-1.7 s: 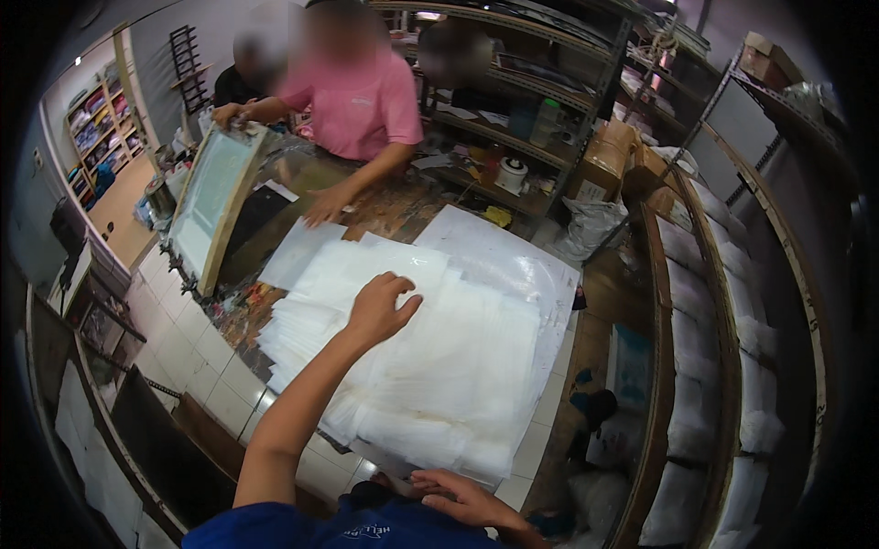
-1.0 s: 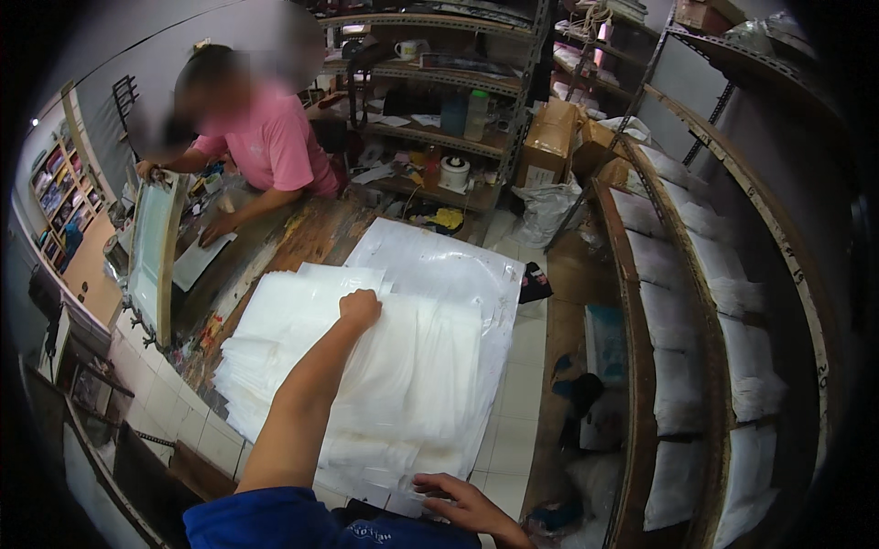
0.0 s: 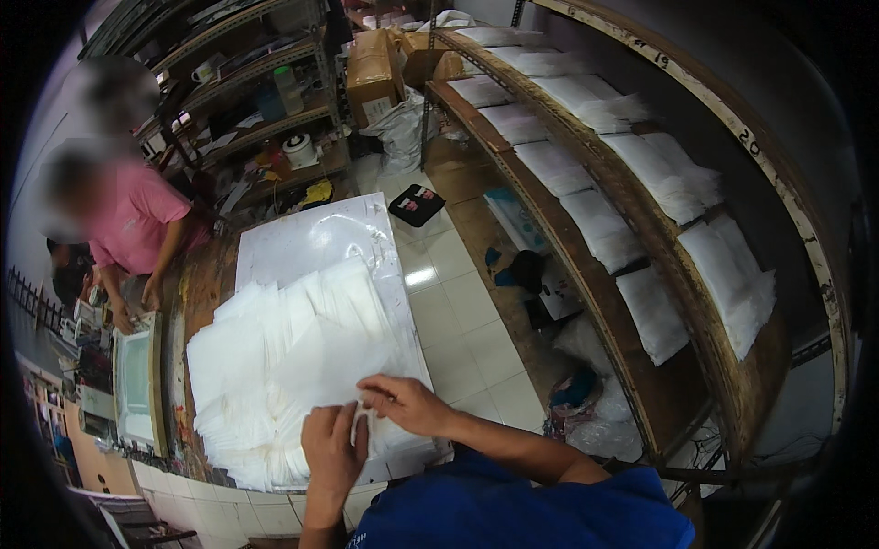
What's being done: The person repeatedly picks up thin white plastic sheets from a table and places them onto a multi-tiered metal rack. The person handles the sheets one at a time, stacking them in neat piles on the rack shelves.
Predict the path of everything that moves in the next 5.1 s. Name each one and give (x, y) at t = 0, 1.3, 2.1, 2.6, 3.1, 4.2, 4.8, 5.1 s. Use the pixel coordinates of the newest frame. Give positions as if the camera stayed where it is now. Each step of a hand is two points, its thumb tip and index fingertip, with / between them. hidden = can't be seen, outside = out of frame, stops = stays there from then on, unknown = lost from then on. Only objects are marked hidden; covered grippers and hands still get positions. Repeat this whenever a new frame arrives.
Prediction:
white printed plastic sheet: (330, 371) (387, 452) (509, 454) (541, 468) (533, 464) (387, 212) (513, 409) (545, 472)
white printed plastic sheet: (119, 381) (119, 381) (119, 381) (119, 381) (119, 381) (680, 542) hidden hidden
left hand: (363, 423)/(359, 412) (325, 398)/(362, 396) (318, 450)/(350, 441) (275, 465)/(288, 450) (255, 308)/(254, 305) (370, 239)/(370, 218) (449, 427)/(463, 405) (494, 463)/(513, 441)
right hand: (365, 396)/(360, 388) (484, 474)/(486, 468) (588, 471)/(591, 463) (586, 450)/(590, 439) (580, 465)/(581, 459) (750, 487)/(766, 459) unknown

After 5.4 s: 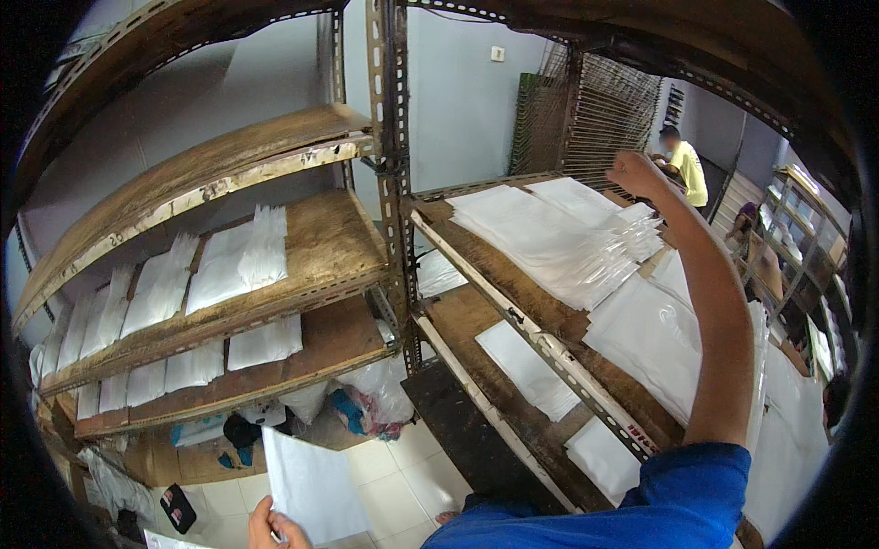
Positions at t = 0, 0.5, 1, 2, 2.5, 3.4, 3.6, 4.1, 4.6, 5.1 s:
white printed plastic sheet: (313, 487) (349, 460) (465, 183) hidden hidden hidden hidden hidden hidden hidden
white printed plastic sheet: hidden hidden hidden hidden hidden hidden hidden outside outside (502, 368)
left hand: (280, 520)/(267, 502) (340, 472)/(332, 456) (370, 508)/(356, 489) outside unknown
right hand: (610, 177)/(620, 172) (302, 443)/(314, 433) (548, 163)/(551, 165) (363, 295)/(362, 275) (248, 494)/(229, 479) outside outside (334, 531)/(334, 531) (316, 510)/(302, 507) (554, 211)/(542, 199)

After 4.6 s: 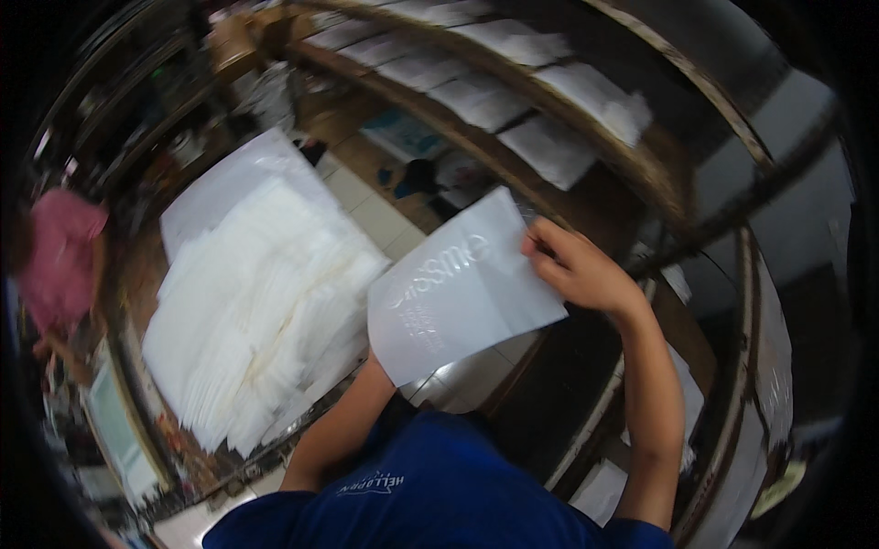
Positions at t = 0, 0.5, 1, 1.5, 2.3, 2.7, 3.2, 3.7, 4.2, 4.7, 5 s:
white printed plastic sheet: (460, 288) (764, 334) (747, 500) (751, 493) (751, 493) (751, 493) (751, 493) (751, 493) (751, 493) (751, 493) hidden
white printed plastic sheet: (98, 393) (98, 393) (98, 393) (98, 393) (98, 393) (98, 393) (98, 393) (256, 229) (313, 180) (604, 441) (770, 434)
left hand: (412, 292)/(442, 286) (474, 352)/(485, 365) (478, 349)/(485, 361) (463, 368)/(472, 378) (277, 393)/(289, 382) (252, 392)/(259, 370) (208, 248)/(202, 242) (248, 220)/(248, 216) (250, 207)/(251, 195) (411, 464)/(426, 466) (420, 447)/(437, 439)
right hand: (542, 261)/(533, 247) (824, 315)/(822, 305) outside unknown

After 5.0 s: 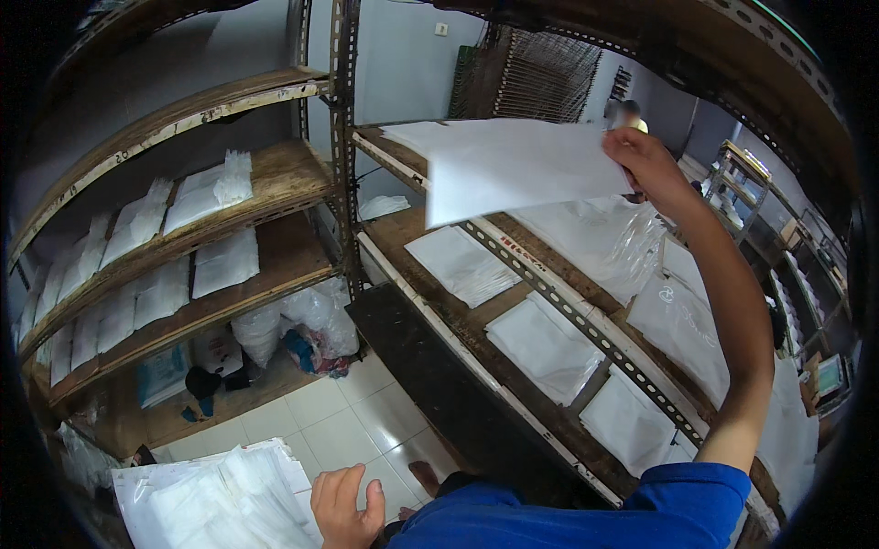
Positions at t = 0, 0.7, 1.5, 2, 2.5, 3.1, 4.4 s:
white printed plastic sheet: (522, 167) (559, 211) hidden hidden hidden hidden hidden
left hand: (372, 484)/(361, 468) (377, 482)/(369, 471) (360, 524)/(349, 518) outside outside outside (139, 458)/(136, 455)
right hand: (605, 146)/(603, 150) (620, 213)/(629, 219) (172, 305)/(177, 266) (393, 393)/(393, 397) (415, 435)/(418, 436) (415, 451)/(417, 444) (375, 418)/(372, 413)

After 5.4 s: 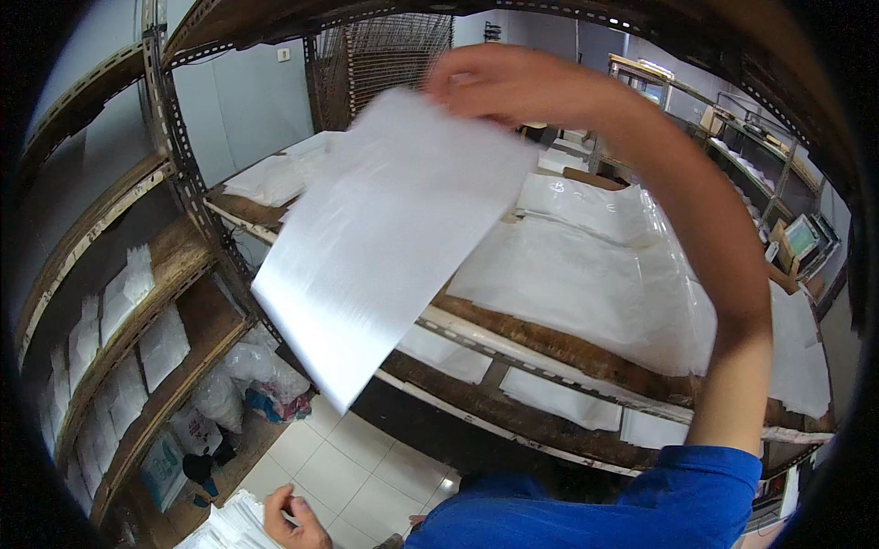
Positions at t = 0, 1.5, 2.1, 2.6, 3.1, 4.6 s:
white printed plastic sheet: (385, 240) hidden hidden (576, 208) stops
left hand: (301, 498)/(292, 487) (468, 472)/(456, 473) (434, 537)/(424, 540) (427, 539)/(414, 535) (420, 531)/(409, 522) unknown

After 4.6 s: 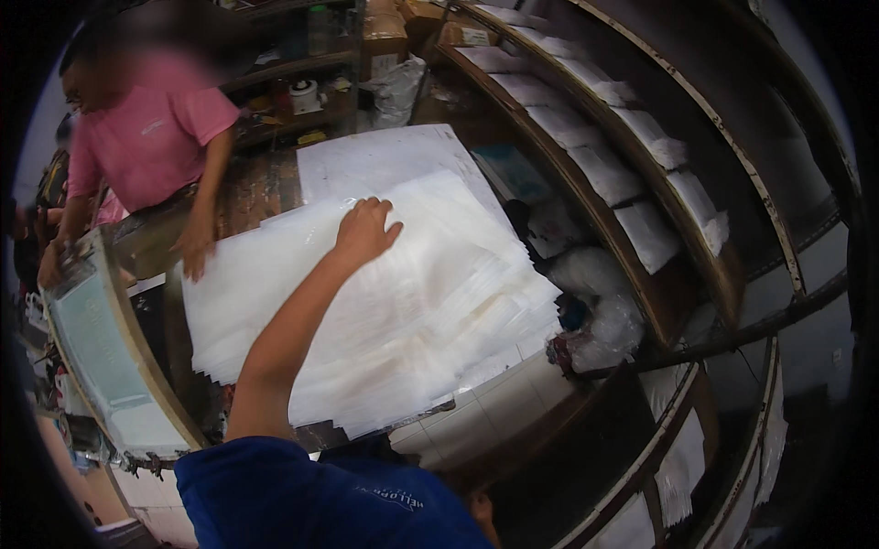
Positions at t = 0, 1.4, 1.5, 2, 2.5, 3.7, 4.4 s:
white printed plastic sheet: (323, 231) (517, 227) (552, 307) (619, 425) hidden hidden hidden
left hand: (396, 228)/(386, 215) (492, 290)/(492, 274) (528, 376)/(531, 367) (579, 489)/(595, 487) (542, 496)/(577, 487) (520, 516)/(541, 511) (461, 486)/(472, 467)
right hand: (468, 496)/(468, 495) (576, 407)/(573, 397) (593, 397)/(592, 386) (631, 447)/(639, 432) unknown

